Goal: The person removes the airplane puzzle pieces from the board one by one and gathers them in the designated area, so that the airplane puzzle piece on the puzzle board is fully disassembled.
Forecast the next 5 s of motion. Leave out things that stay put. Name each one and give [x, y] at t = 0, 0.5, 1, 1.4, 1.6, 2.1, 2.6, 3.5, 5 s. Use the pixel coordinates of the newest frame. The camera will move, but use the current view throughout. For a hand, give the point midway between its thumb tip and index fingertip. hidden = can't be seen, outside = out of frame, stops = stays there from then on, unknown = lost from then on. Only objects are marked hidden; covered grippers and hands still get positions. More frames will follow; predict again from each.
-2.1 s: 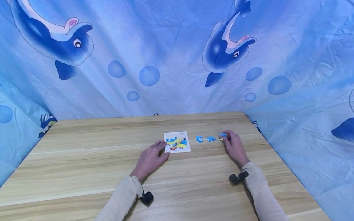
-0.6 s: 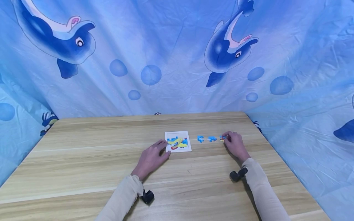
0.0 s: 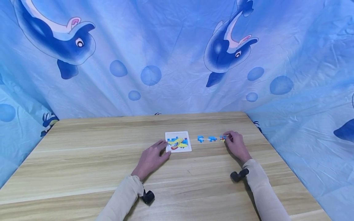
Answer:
right hand: [223, 137] [218, 136] [208, 136] [198, 137] [194, 137] [186, 138] [177, 139] [171, 140] [169, 141]

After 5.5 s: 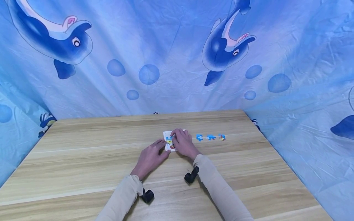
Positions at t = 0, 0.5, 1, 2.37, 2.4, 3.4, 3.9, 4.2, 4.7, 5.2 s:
blue puzzle piece with yellow wing: [170, 139] [170, 139] [170, 139] [171, 138] [172, 138] [188, 142] [194, 145] [197, 146] [201, 147] [202, 148]
right hand: [169, 138] [169, 139] [168, 140] [169, 139] [169, 139] [186, 144] [192, 146] [196, 147] [200, 148] [201, 149]

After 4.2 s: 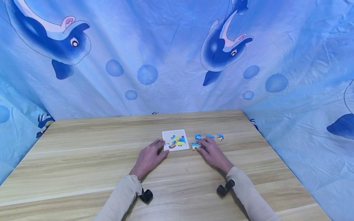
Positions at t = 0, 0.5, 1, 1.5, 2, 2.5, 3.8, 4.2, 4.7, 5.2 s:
blue puzzle piece with yellow wing: [196, 145] [200, 147] [201, 148] [201, 148] [201, 148] [201, 148] hidden hidden [203, 148] [203, 148]
right hand: [194, 146] [199, 148] [199, 149] [200, 149] [200, 150] [200, 149] [183, 141] [179, 141] [174, 139] [172, 139]

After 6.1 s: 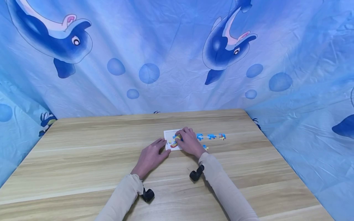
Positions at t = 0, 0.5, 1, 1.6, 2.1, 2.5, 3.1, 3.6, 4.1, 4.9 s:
yellow and blue airplane body puzzle piece: [176, 138] [176, 137] [176, 137] [176, 137] [176, 137] [177, 136] [184, 136] [192, 137] [199, 138] [209, 141]
right hand: [172, 138] [172, 137] [172, 137] [172, 137] [172, 136] [174, 135] [182, 136] [189, 137] [197, 138] [207, 141]

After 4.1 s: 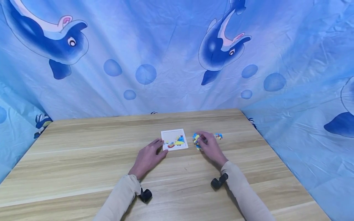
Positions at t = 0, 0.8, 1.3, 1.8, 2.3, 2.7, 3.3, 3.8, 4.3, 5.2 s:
yellow and blue airplane body puzzle piece: [196, 138] [206, 141] [209, 144] [211, 145] stops
right hand: [194, 138] [204, 140] [207, 143] [209, 145] [210, 146] [211, 147] [211, 147] [210, 144] [197, 141] [182, 138]

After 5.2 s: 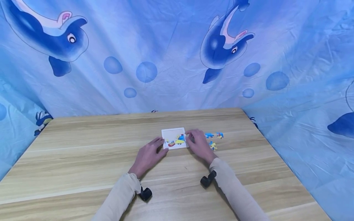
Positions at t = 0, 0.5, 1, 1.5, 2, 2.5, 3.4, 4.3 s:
right hand: [182, 137] [178, 137] stops

